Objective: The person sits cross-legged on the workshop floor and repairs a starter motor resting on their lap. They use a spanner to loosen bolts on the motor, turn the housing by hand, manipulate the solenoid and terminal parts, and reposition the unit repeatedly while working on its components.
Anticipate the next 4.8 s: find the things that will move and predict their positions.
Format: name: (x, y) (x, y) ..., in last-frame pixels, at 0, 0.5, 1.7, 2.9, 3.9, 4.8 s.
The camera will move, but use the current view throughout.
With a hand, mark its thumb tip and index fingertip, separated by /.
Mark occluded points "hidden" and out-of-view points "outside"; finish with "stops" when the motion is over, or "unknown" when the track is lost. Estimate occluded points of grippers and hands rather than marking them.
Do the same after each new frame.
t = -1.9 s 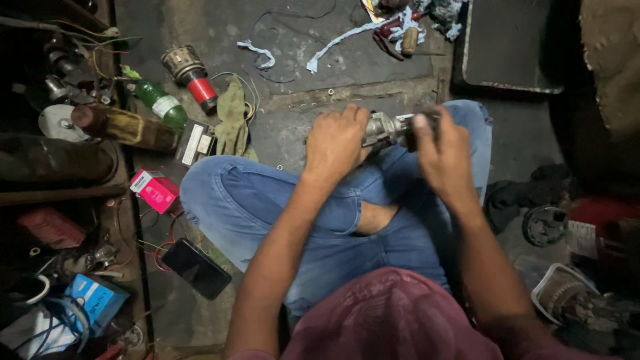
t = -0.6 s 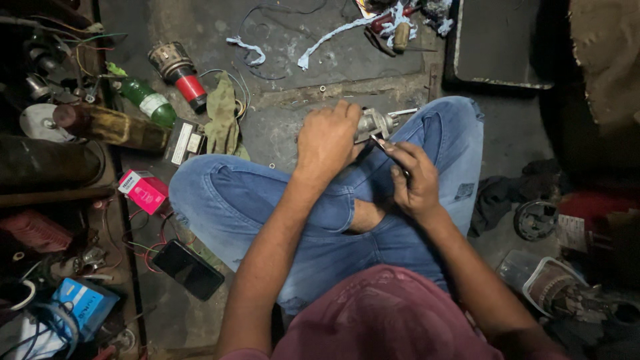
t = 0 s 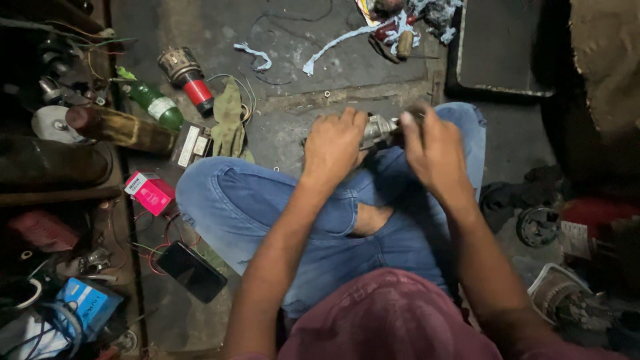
small steel spanner: (408, 121) (398, 158) (392, 164) (400, 152) (396, 148) (420, 118)
right hand: (405, 114)/(410, 107) (401, 160)/(399, 151) (393, 170)/(392, 154) (402, 152)/(397, 144) (397, 147)/(396, 145) (425, 114)/(426, 113)

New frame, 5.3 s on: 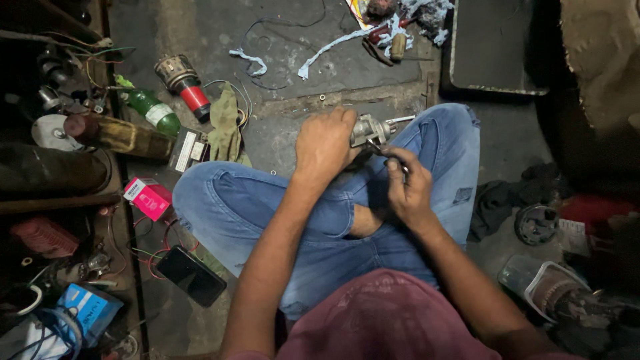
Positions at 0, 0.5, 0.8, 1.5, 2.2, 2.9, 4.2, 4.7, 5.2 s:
small steel spanner: (389, 156) (387, 153) (387, 151) (384, 130) (407, 134) (382, 151) (377, 152) (394, 155) (396, 160)
left hand: (361, 145)/(348, 123) (352, 140)/(347, 123) (356, 142)/(348, 123) (358, 143)/(347, 121) (364, 148)/(342, 119) (354, 148)/(346, 111) (358, 136)/(350, 117) (343, 132)/(346, 112) (345, 136)/(346, 117)
right hand: (392, 161)/(389, 151) (389, 156)/(386, 147) (388, 150)/(393, 139) (377, 133)/(398, 115) (408, 136)/(407, 131) (382, 162)/(380, 143) (365, 141)/(382, 145) (389, 149)/(389, 145) (389, 154)/(392, 134)

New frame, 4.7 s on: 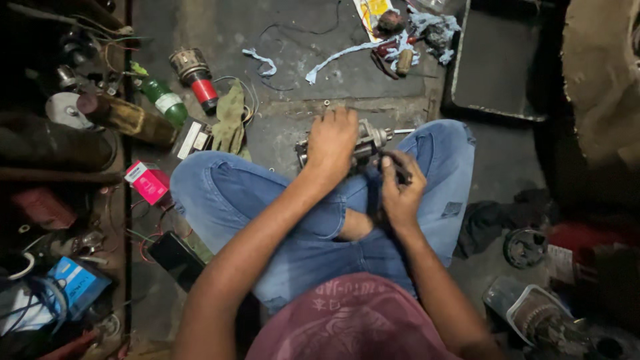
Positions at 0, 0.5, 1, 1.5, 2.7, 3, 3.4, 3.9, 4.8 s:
small steel spanner: (391, 165) (392, 170) (386, 161) (391, 156) (384, 143) (378, 138) (387, 139) (393, 149) (388, 146)
right hand: (386, 159)/(386, 155) (385, 164)/(390, 144) (377, 159)/(377, 147) (380, 155)/(378, 145) (383, 140)/(388, 136) (369, 138)/(382, 126) (379, 139)/(393, 128) (387, 148)/(401, 141) (379, 145)/(395, 138)

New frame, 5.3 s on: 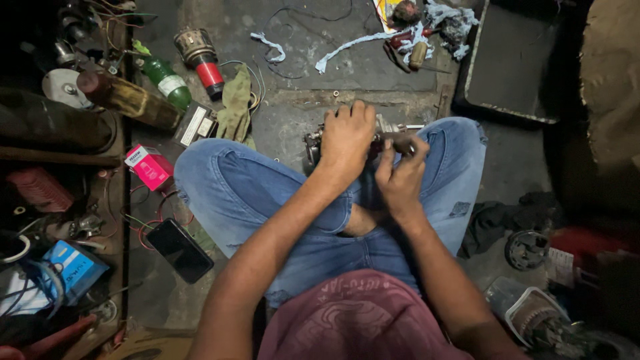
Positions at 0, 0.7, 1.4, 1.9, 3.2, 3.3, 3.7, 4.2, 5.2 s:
small steel spanner: (396, 145) (392, 136) (404, 135) (393, 153) (391, 159) (391, 159) (389, 162) (387, 160) (385, 168)
left hand: (359, 140)/(364, 117) (366, 131)/(365, 119) (358, 130)/(364, 114) (359, 129)/(362, 114) (355, 137)/(359, 116) (358, 128)/(360, 114) (358, 132)/(362, 117) (360, 131)/(360, 116) (364, 146)/(364, 131)
right hand: (388, 142)/(405, 137) (385, 139)/(401, 126) (399, 131)/(418, 124) (385, 151)/(401, 154) (385, 163)/(387, 147) (385, 163)/(386, 147) (383, 165)/(385, 150) (377, 158)/(382, 145) (378, 170)/(383, 156)

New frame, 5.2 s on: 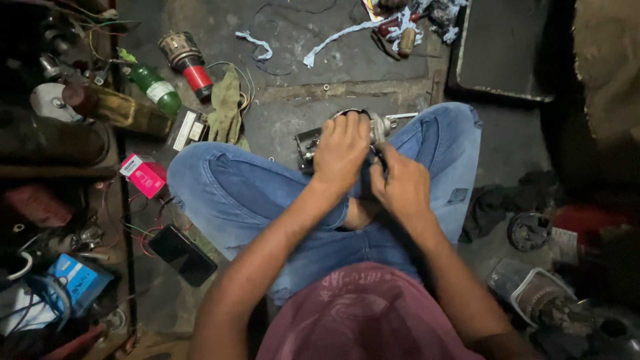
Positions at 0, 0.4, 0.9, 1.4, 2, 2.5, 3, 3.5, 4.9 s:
small steel spanner: (381, 159) (380, 160) (380, 159) (383, 156) (376, 160) (380, 157) (395, 144) (382, 150) (381, 151)
left hand: (358, 138)/(358, 123) (356, 136)/(358, 124) (358, 141)/(358, 125) (354, 135)/(357, 121) (356, 133)/(357, 121) (357, 130)/(357, 119) (354, 127)/(357, 116) (353, 134)/(355, 118) (351, 125)/(354, 114)
right hand: (374, 161)/(378, 146) (374, 159)/(374, 147) (374, 160)/(375, 146) (376, 158)/(373, 142) (374, 161)/(374, 145) (378, 162)/(372, 141) (382, 148)/(382, 142) (368, 145)/(384, 149) (383, 156)/(385, 150)

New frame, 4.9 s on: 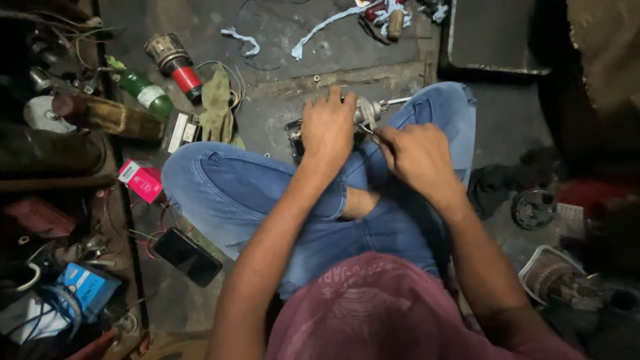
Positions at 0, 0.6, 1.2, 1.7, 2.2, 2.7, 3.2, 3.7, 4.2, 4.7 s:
small steel spanner: (377, 139) (381, 134) (383, 140) (387, 140) (382, 133) (374, 133) (375, 139) (387, 136) (386, 123) (384, 121)
left hand: (345, 115)/(347, 104) (346, 112)/(349, 98) (338, 119)/(344, 97) (341, 115)/(347, 96) (344, 125)/(346, 99) (344, 125)/(345, 97) (344, 122)/(346, 95) (347, 129)/(345, 98) (346, 128)/(346, 96) (346, 120)/(348, 96)
right hand: (379, 144)/(382, 138) (378, 135)/(376, 124) (380, 143)/(384, 133) (383, 141)/(379, 125) (378, 136)/(380, 123) (372, 134)/(374, 124) (369, 138)/(369, 125) (384, 131)/(381, 131) (377, 125)/(377, 118) (382, 125)/(375, 109)

